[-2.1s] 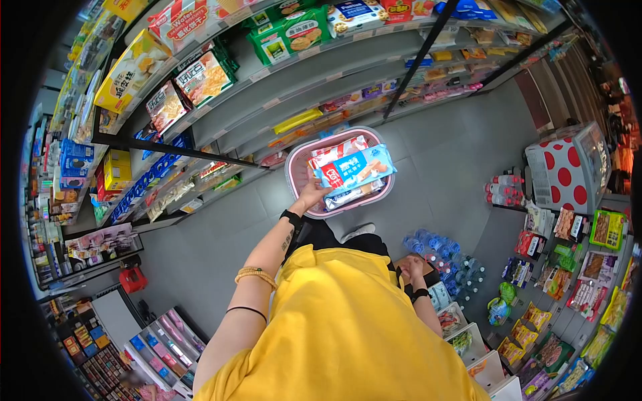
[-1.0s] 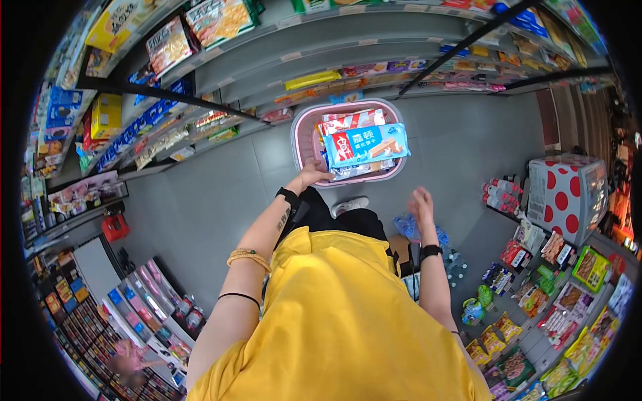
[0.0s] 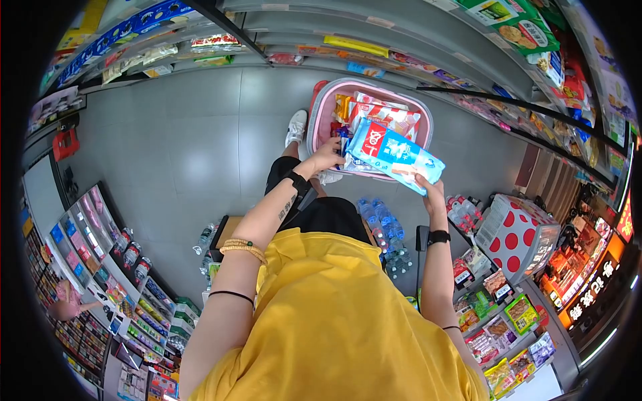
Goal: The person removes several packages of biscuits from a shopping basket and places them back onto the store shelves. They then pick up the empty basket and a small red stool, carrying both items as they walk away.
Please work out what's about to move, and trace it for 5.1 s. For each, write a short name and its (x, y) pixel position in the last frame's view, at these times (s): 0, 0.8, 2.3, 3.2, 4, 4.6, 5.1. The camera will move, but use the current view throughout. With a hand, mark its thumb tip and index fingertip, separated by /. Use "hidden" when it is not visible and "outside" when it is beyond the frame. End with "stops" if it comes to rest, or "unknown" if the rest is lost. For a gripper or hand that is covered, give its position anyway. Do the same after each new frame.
light blue wafer package: (395, 155) (392, 228) (385, 248) (389, 241) stops
blue and white striped wafer package: (366, 165) (375, 156) stops
left hand: (345, 161)/(342, 140) (352, 165)/(346, 146) (358, 158)/(345, 144) (365, 169)/(351, 148) (364, 168)/(350, 148) (364, 168)/(350, 148) (369, 174)/(361, 157)
right hand: (419, 175)/(422, 169) (404, 254)/(406, 246) (389, 270)/(391, 265) (389, 254)/(396, 251) (391, 251)/(399, 247) stops

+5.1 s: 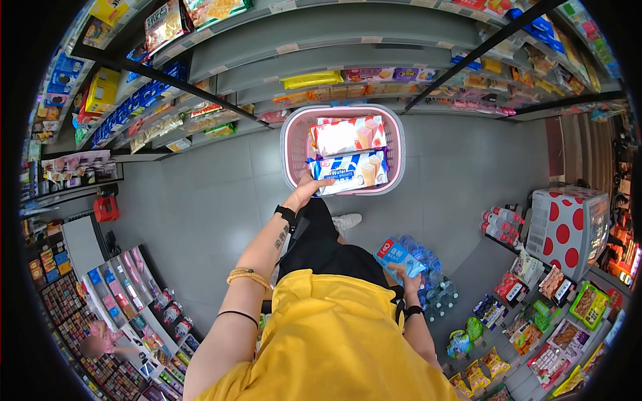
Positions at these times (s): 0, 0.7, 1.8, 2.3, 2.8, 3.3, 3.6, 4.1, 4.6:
light blue wafer package: (400, 261) (390, 254) (364, 254) (366, 257) (367, 250) (375, 251) (378, 250) (382, 242) (385, 245)
blue and white striped wafer package: (349, 171) (321, 151) (329, 54) (333, 55) stops
left hand: (333, 182)/(328, 172) (295, 161)/(296, 148) (312, 50)/(314, 49) (318, 61)/(310, 54) (319, 110)/(309, 99) (338, 139)/(322, 134) (341, 142)/(334, 136) (332, 154)/(317, 147) (331, 141)/(328, 138)
right hand: (401, 270)/(412, 266) (391, 265)/(402, 259) (362, 267)/(376, 264) (366, 269)/(379, 266) (367, 262)/(380, 258) (375, 261)/(388, 258) (378, 262)/(390, 257) (383, 254)/(396, 251) (385, 256)/(397, 252)

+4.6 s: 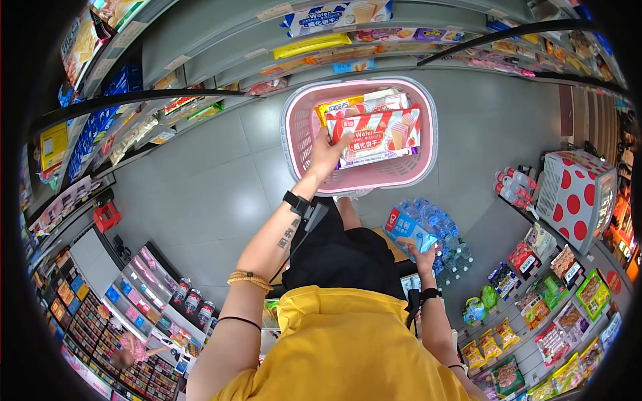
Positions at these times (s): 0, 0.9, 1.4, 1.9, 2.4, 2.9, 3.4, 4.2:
light blue wafer package: (410, 233) (414, 233) (414, 230) (413, 222) (408, 219) stops
red and white striped wafer package: (374, 133) (373, 120) (373, 128) (256, 101) (221, 68) (223, 57) (227, 53) (227, 52)
left hand: (350, 135)/(344, 128) (356, 125)/(351, 123) (363, 132)/(354, 120) (244, 119)/(238, 99) (197, 78)/(200, 72) (197, 62)/(201, 59) (196, 59)/(193, 59) (201, 53)/(217, 53)
right hand: (411, 247)/(423, 240) (415, 246)/(427, 240) (418, 245)/(430, 236) (416, 235)/(427, 226) (413, 234)/(424, 225) (408, 235)/(420, 225) stops

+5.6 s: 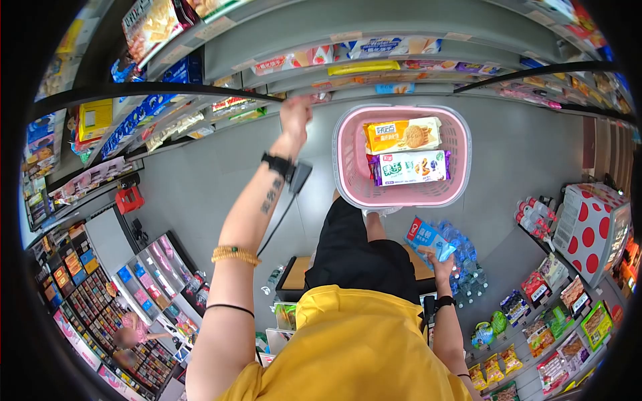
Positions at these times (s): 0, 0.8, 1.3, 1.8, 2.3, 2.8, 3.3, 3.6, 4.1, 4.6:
light blue wafer package: (430, 241) (455, 257) (442, 263) (444, 298) (470, 276) (508, 220) (531, 128) (515, 85) (501, 66) (504, 66)
left hand: (307, 98)/(307, 102) (312, 273)/(305, 268) (305, 270)/(301, 269) (301, 257)/(298, 256) (331, 269)/(327, 268) (359, 280)/(355, 279) (376, 252)/(374, 252) (390, 278)/(391, 278) (451, 287)/(454, 287) (453, 281)/(453, 281)
right hand: (431, 256)/(443, 248) (453, 266)/(465, 260) (441, 272)/(456, 267) (439, 305)/(455, 301) (468, 283)/(480, 277) (510, 227)/(518, 219) (553, 150)/(549, 136) (539, 105)/(532, 92) (526, 83)/(519, 68) (529, 81)/(520, 72)

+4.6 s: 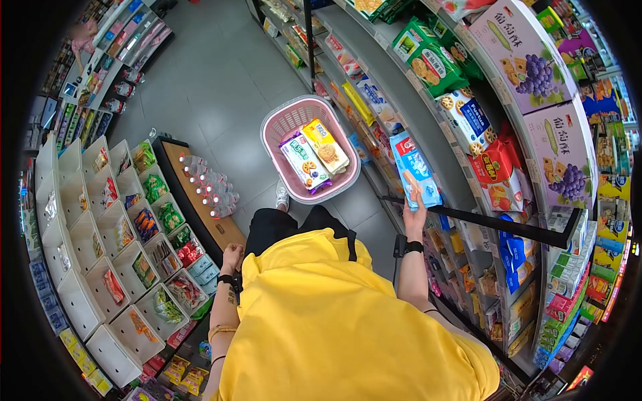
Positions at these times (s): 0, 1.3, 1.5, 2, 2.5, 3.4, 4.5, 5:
light blue wafer package: (414, 170) (417, 160) stops
left hand: (241, 246)/(240, 248) (237, 247)/(237, 248) (237, 249)/(237, 251) (237, 247)/(238, 248) (232, 246)/(232, 248) (230, 253)/(230, 255) (234, 237)/(233, 239) (228, 197)/(227, 199)
right hand: (420, 194)/(422, 189) (427, 181)/(433, 183) (427, 180)/(433, 185) (420, 184)/(437, 194) (405, 167)/(419, 162) (401, 168)/(412, 160) (356, 182)/(356, 178) (50, 248)/(38, 180)

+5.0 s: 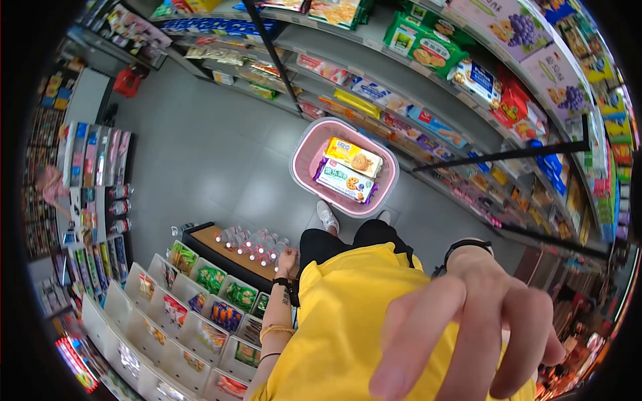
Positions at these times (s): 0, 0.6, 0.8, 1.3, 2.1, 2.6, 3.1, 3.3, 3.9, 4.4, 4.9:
white and purple blueberry cookie package: (345, 180) (345, 180) (345, 180) (345, 180) (345, 180) (345, 180) (345, 180) (346, 183) (348, 180) (349, 183) (325, 182)
left hand: (295, 250)/(295, 251) (281, 232)/(279, 233) (269, 230)/(268, 230) (237, 206)/(232, 218) (297, 166)/(295, 163) (331, 175)/(325, 171) (339, 175)/(330, 174) (333, 177)/(323, 171) (339, 177)/(336, 170) (340, 180)/(329, 164) (308, 176)/(312, 164)
right hand: (535, 359)/(494, 384) (332, 334)/(328, 312) (358, 266)/(362, 264) (338, 289)/(337, 289) (309, 274)/(310, 272) (323, 277)/(323, 276) (327, 276)/(328, 275) (337, 269)/(338, 266) (338, 274)/(338, 272) (343, 261)/(344, 259) (354, 212)/(365, 208)

